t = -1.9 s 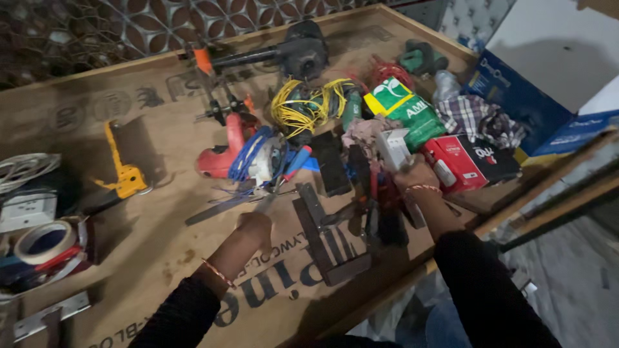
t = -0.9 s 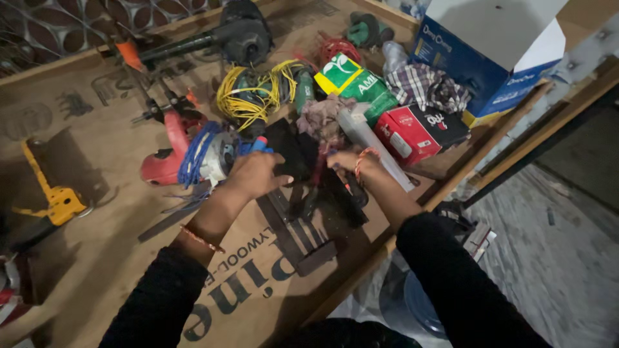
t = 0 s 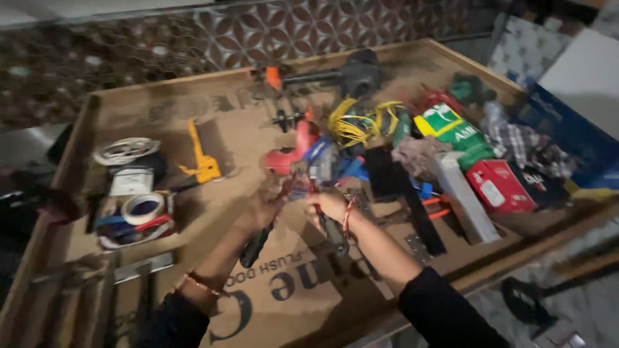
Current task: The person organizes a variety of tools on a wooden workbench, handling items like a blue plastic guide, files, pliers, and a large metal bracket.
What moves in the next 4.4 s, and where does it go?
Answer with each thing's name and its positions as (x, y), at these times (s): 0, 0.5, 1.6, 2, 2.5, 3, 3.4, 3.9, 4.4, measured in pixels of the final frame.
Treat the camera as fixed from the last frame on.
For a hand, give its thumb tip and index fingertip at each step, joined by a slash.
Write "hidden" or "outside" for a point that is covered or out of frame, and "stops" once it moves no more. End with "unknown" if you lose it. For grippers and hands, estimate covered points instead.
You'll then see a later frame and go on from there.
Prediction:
red bolt cutter with black grips: (295, 198) (203, 246) (172, 315) (173, 312) (176, 314) (183, 300) stops
long black bar: (418, 211) (418, 211) (418, 211) (418, 211) (418, 211) (418, 211) (418, 211) (418, 211) (435, 189)
left hand: (282, 199)/(285, 188) (198, 246)/(196, 259) (180, 321)/(178, 315) (148, 316)/(139, 320) (157, 311)/(153, 305) (163, 306)/(160, 310) (266, 290)/(260, 261) (358, 263)/(349, 238) (358, 260)/(354, 239)
right hand: (308, 199)/(311, 204) (225, 243)/(233, 250) (170, 314)/(175, 302) (188, 308)/(198, 292) (175, 299)/(187, 280) (217, 292)/(217, 279) (280, 273)/(284, 265) (390, 227)/(397, 218) (435, 206)/(441, 185)

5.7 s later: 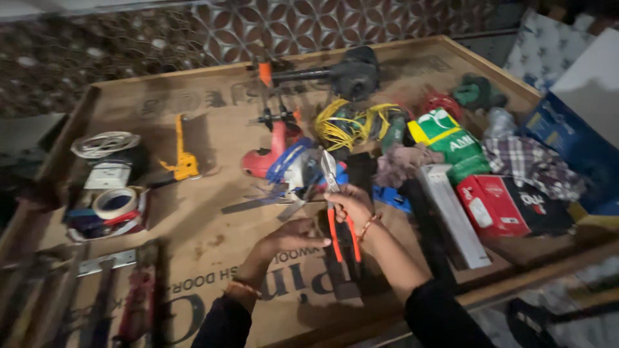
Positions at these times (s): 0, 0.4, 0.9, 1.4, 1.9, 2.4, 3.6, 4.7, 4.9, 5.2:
red bolt cutter with black grips: (140, 295) (140, 295) (141, 309) stops
orange-handled snips: (338, 205) (286, 236) (221, 277) (195, 285) (166, 294) (176, 293) stops
metal bracket with thin rod: (340, 219) (340, 219) (340, 219) (340, 219) (340, 219) (340, 219) (337, 217) (303, 222) (289, 222) (245, 236)
left hand: (328, 245)/(316, 237) (281, 240)/(285, 241) (184, 277)/(169, 264) (155, 314)/(148, 295) (148, 319)/(142, 292) (148, 304)/(147, 282) (287, 271)/(281, 251) (253, 258)/(254, 253) (216, 237)/(212, 237) (161, 247)/(163, 241)
right hand: (328, 196)/(334, 197) (277, 216)/(279, 217) (217, 262)/(216, 258) (206, 263)/(201, 256) (164, 284)/(164, 274) (184, 285)/(196, 272) (331, 235)/(344, 223) (305, 241)/(306, 238) (287, 242)/(288, 240) (238, 247)/(244, 249)

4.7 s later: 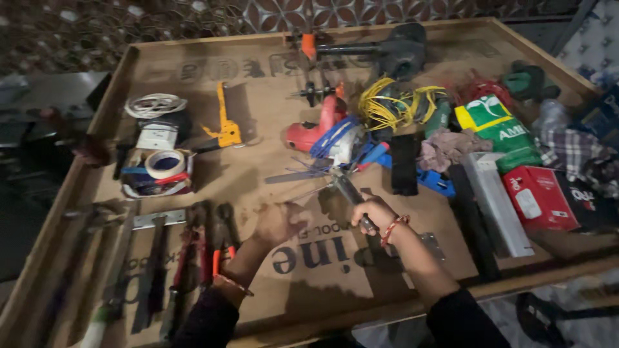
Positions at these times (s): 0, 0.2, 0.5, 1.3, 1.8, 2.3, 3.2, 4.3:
metal bracket with thin rod: (352, 197) (338, 196) (297, 205) (272, 205) (267, 206) (253, 215) stops
left hand: (305, 227)/(304, 222) (275, 204)/(269, 203) (222, 209)/(222, 203) (206, 259)/(196, 235) (204, 261)/(197, 246) (200, 254)/(194, 220) (205, 256)/(201, 247) (343, 195)/(331, 177)
right hand: (356, 215)/(356, 212) (337, 214)/(337, 213) (293, 215)/(297, 217) (254, 215)/(277, 203) (255, 219)/(275, 214) (235, 225)/(259, 203) (241, 234)/(269, 208) (375, 208)/(369, 192)

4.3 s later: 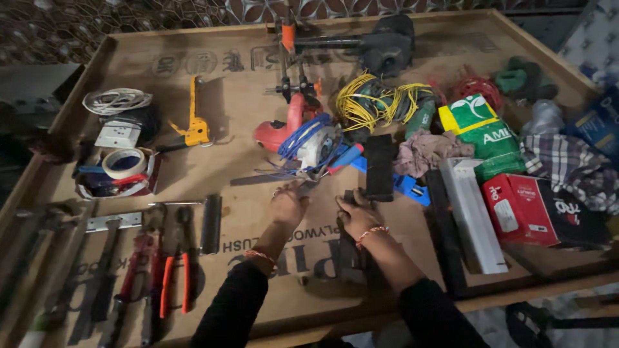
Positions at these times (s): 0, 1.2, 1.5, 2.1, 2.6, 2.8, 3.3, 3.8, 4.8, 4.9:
chisel with blue and red handle: (331, 168) (284, 231) (283, 230) (232, 247) (210, 256) (215, 251) (208, 251) (197, 252) (221, 251) (221, 251)
left hand: (309, 199)/(297, 180) (239, 253)/(239, 247) (217, 260)/(212, 248) (182, 263)/(180, 248) (190, 256)/(182, 238) (191, 261)/(188, 244) (183, 264)/(183, 245) (184, 263)/(185, 239) (296, 139)/(288, 107) (310, 113)/(301, 91)
right hand: (342, 214)/(337, 197) (297, 234)/(289, 222) (294, 233)/(295, 224) (234, 256)/(245, 252) (212, 266)/(225, 256) (216, 259)/(236, 249) (205, 261)/(235, 230) (197, 277)/(226, 234) (328, 164)/(336, 155) (332, 156)/(342, 147)

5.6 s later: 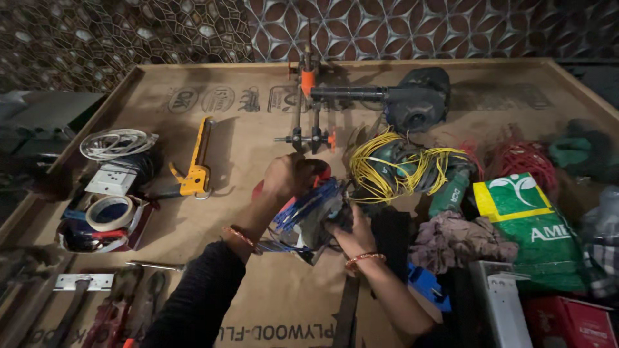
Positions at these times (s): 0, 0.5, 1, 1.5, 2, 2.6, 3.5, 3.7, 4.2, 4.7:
red circular saw with blue cord: (305, 206) (304, 216) (308, 223) (301, 230) (298, 233) (300, 226) (326, 214) (330, 214) (331, 211) (321, 212)
left hand: (313, 176)/(303, 166) (307, 196)/(305, 176) (314, 204)/(307, 183) (308, 206)/(305, 189) (308, 217)/(307, 188) (264, 227)/(276, 219) (285, 201)/(292, 208) (304, 203)/(302, 204) (297, 222)/(298, 218) (295, 223)/(295, 226)
right hand: (327, 225)/(345, 201) (331, 233)/(345, 209) (342, 241)/(350, 228) (310, 232)/(322, 233) (315, 225)/(315, 216) (307, 212)/(301, 191) (352, 217)/(358, 193) (360, 227)/(370, 204) (353, 218)/(362, 198) (332, 192)/(337, 171)

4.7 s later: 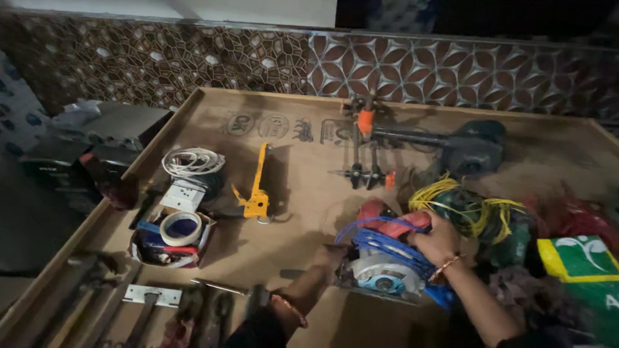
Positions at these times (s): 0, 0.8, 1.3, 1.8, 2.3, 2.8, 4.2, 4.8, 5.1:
red circular saw with blue cord: (384, 251) (311, 179) stops
flat metal file: (298, 276) (298, 276) (298, 276) (298, 276) (298, 276) (338, 282) (366, 306) (297, 347) outside
left hand: (351, 258)/(349, 261) (287, 181)/(287, 188) (278, 197)/(277, 196) (284, 201)/(285, 204) (272, 206)/(265, 202) (310, 282)/(306, 261) outside/(328, 345) outside outside
right hand: (409, 236)/(414, 216) (320, 168)/(325, 152) (320, 163)/(320, 149) (311, 164)/(313, 154) (342, 190)/(355, 177) (352, 304)/(355, 277) (374, 315)/(368, 326) outside outside

